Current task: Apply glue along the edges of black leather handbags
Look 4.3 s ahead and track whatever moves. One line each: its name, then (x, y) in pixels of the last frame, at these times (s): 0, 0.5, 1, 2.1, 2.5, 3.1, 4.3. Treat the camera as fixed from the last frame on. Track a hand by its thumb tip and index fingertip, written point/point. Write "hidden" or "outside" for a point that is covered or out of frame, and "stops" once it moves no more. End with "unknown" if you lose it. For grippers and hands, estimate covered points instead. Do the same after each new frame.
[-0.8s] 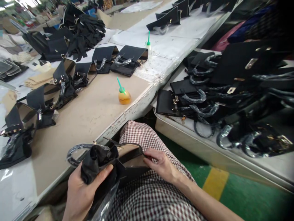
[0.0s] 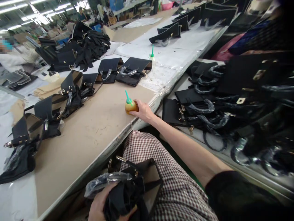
amber glue bottle with green nozzle: (131, 107) (169, 127) (204, 169) (193, 166) (195, 168) (202, 181) (221, 207)
black leather handbag: (128, 194) (131, 195) (143, 183) (148, 199) (149, 201) (149, 216) (150, 215)
right hand: (130, 113)/(132, 103) (172, 131)/(164, 118) (202, 168)/(194, 149) (184, 164)/(183, 151) (186, 167)/(185, 153) (192, 179)/(189, 163) (205, 190)/(197, 188)

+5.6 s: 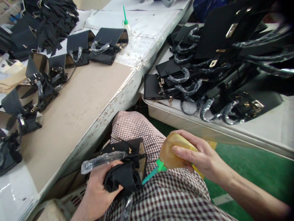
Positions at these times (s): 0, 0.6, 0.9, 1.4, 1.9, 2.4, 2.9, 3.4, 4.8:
amber glue bottle with green nozzle: (176, 152) (172, 136) (170, 134) (138, 88) (101, 79) (92, 81) (92, 81) (92, 81) (126, 87)
black leather handbag: (123, 167) (119, 159) (121, 162) (118, 162) (113, 159) (112, 159) (120, 160) (117, 162) (82, 158)
left hand: (120, 176)/(121, 165) (115, 167)/(115, 158) (117, 170)/(119, 161) (114, 167)/(113, 158) (111, 170)/(109, 160) (111, 168)/(110, 161) (116, 172)/(117, 161) (111, 171)/(108, 158) (66, 143)/(65, 140)
right hand: (172, 147)/(168, 142) (170, 132)/(171, 130) (170, 131)/(170, 128) (144, 98)/(138, 88) (105, 87)/(103, 76) (141, 136)/(143, 144) (140, 150)/(140, 154) (141, 144)/(143, 151) (136, 80)/(127, 86)

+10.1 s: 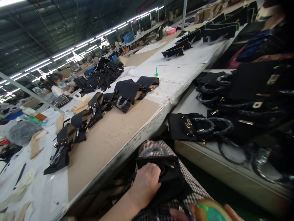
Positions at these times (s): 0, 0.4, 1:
black leather handbag: (163, 181) (150, 169) (158, 188)
left hand: (159, 180)/(161, 176) (150, 157)/(144, 147) (156, 179)/(155, 182)

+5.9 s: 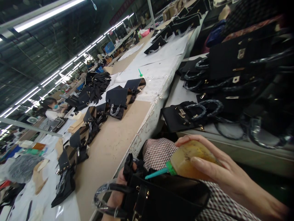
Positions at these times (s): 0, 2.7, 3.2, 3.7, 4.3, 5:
amber glue bottle with green nozzle: (192, 161) (204, 165) (204, 166) (206, 155) (188, 149) (193, 157)
black leather handbag: hidden hidden (154, 198) (155, 195) (156, 191) (156, 191)
right hand: (193, 154)/(184, 141) (198, 167)/(196, 149) (200, 169)/(200, 150) (202, 157)/(202, 144) (182, 154)/(182, 140) (187, 162)/(185, 147)

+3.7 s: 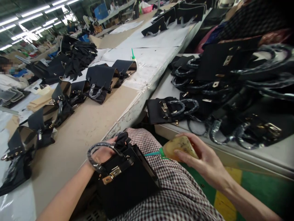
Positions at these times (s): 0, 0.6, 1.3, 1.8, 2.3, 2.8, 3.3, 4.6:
amber glue bottle with green nozzle: (179, 149) (165, 142) (167, 149) (172, 158) (173, 161) (180, 145) (166, 139) (168, 151)
black leather handbag: (123, 182) (125, 179) (125, 179) (126, 180) (127, 182) (126, 167) (125, 167) (126, 173)
right hand: (176, 150)/(178, 138) (158, 146)/(162, 132) (161, 154)/(162, 140) (166, 164)/(166, 151) (169, 162)/(170, 156) (180, 143)/(179, 139) (162, 140)/(165, 133) (165, 149)/(167, 147)

